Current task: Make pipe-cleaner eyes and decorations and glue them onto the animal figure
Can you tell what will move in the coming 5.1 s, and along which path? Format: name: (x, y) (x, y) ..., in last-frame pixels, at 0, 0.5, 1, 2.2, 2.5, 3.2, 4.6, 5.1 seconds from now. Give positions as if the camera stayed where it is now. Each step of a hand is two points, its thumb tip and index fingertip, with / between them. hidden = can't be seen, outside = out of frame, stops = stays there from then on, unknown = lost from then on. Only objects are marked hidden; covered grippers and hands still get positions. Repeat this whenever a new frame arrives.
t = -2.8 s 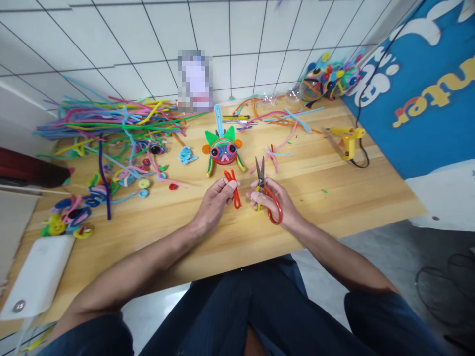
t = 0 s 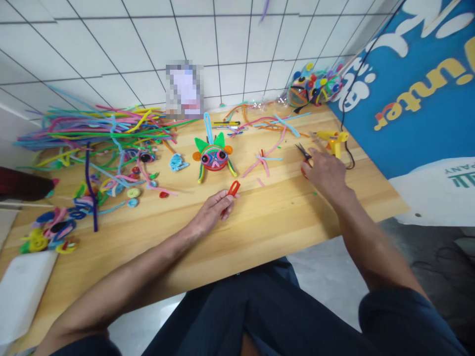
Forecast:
folded red pipe cleaner: (233, 191) (238, 191) (254, 189) (278, 163) stops
pink pipe cleaner: (263, 157) (263, 157) (263, 157) (263, 157) (263, 157) (256, 152) (298, 98) (322, 85)
left hand: (236, 195)/(238, 199) (242, 196)/(242, 202) (262, 190)/(258, 196) (260, 212)/(263, 197) (263, 219)/(264, 195) (261, 216)/(262, 196) (265, 203)/(267, 183) (293, 162)/(285, 148)
right hand: (301, 164)/(304, 152) (267, 151)/(266, 151) (258, 186)/(258, 193) unknown

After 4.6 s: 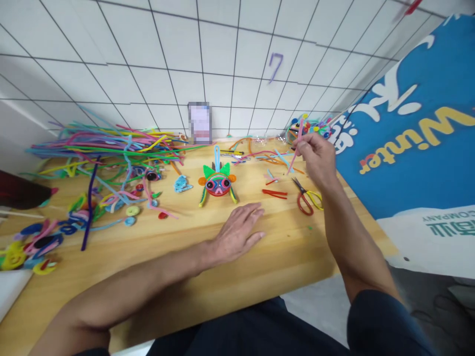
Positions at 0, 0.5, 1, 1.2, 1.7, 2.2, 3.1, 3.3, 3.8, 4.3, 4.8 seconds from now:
pink pipe cleaner: (297, 146) (315, 144) (452, 134) (317, 168) (264, 179) stops
light blue pipe cleaner: (283, 160) (283, 160) (283, 160) (283, 160) (283, 160) (283, 158) (284, 148) (284, 146) (249, 212) (284, 162) (272, 176)
left hand: (263, 235)/(266, 214) (290, 194)/(283, 180) (298, 203)/(291, 190) (304, 242)/(299, 226) (266, 275)/(264, 269) (266, 274)/(261, 272) (258, 255)/(250, 264) (258, 249)/(256, 253) (261, 267)/(262, 261) (267, 298)/(267, 291) (128, 145)/(137, 137)
right hand: (299, 141)/(295, 145) (323, 134)/(321, 142) (404, 141)/(393, 137) (318, 168)/(312, 166) (283, 175)/(277, 173) (284, 157)/(290, 165) unknown

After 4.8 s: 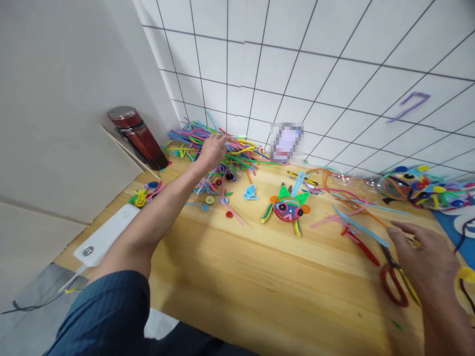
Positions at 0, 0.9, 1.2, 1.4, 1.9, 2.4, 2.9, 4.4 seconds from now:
left hand: (226, 147)/(233, 142) (221, 155)/(220, 150) (220, 155)/(220, 151) (219, 156)/(219, 146) (218, 156)/(218, 151) (215, 157)/(218, 151) (218, 157)/(223, 152) (220, 159)/(223, 151)
right hand: (391, 231)/(387, 227) (275, 122)/(273, 125) (245, 127)/(249, 131) (241, 139)/(243, 138) (237, 150)/(237, 148) (233, 157)/(232, 156) (235, 144)/(233, 145) (227, 134)/(224, 133)

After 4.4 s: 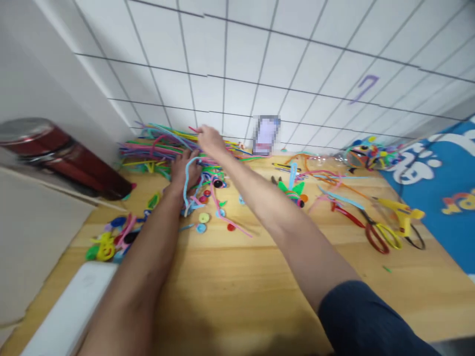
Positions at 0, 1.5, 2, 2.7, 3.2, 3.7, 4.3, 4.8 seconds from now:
folded red pipe cleaner: (347, 215) (347, 215) (347, 215) (347, 215) (347, 215) (337, 208) (347, 205) (347, 205)
light blue pipe cleaner: (341, 198) (341, 198) (358, 182) (379, 239) (359, 270) (359, 278) (358, 284) (327, 259)
right hand: (199, 134)/(193, 133) (354, 190)/(345, 188) (358, 190)/(356, 191) (378, 239)/(369, 237) (349, 255)/(341, 250) (346, 210)/(341, 211) (365, 256)/(355, 241) (345, 269)/(332, 277)

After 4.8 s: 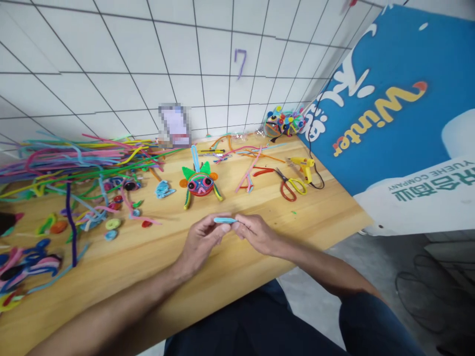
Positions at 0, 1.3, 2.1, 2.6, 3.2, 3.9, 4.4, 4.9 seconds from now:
red and yellow scissors: (288, 183) (288, 183) (286, 184) (274, 201) (245, 242) (244, 235) (293, 185) (294, 186)
light blue pipe cleaner: (225, 221) (219, 238) (226, 224) (225, 226) (226, 213) (238, 219) (221, 205) (223, 217)
left hand: (228, 224)/(228, 217) (229, 215)/(230, 222) (227, 217)/(237, 224) (227, 216)/(234, 221) (227, 215)/(228, 225) (231, 229)/(238, 230) (224, 209)/(228, 215) (226, 210)/(229, 216)
right hand: (233, 223)/(233, 234) (244, 227)/(248, 231) (288, 186)/(291, 184) unknown

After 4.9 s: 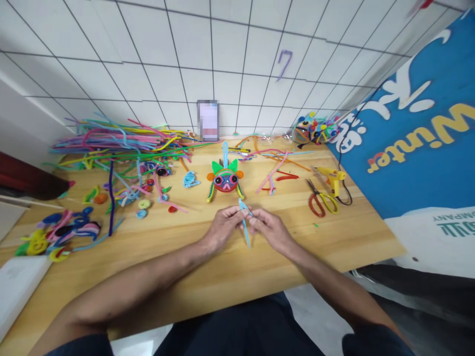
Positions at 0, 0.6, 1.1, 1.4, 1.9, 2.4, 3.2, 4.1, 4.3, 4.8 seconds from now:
light blue pipe cleaner: (245, 218) (239, 210) (249, 209) (251, 212) (249, 214) (257, 215) (239, 227) stops
left hand: (251, 211)/(251, 217) (251, 212)/(249, 219) (246, 206)/(249, 210) (248, 212)/(251, 214) (251, 211)/(242, 224) (254, 219)/(244, 224) (242, 233)/(234, 233) stops
right hand: (249, 220)/(247, 223) (247, 209)/(241, 213) (252, 209)/(253, 213) (251, 212)/(251, 216) (251, 213)/(247, 213) (252, 215)/(251, 219) (241, 225)/(243, 231) (241, 223)/(241, 225) stops

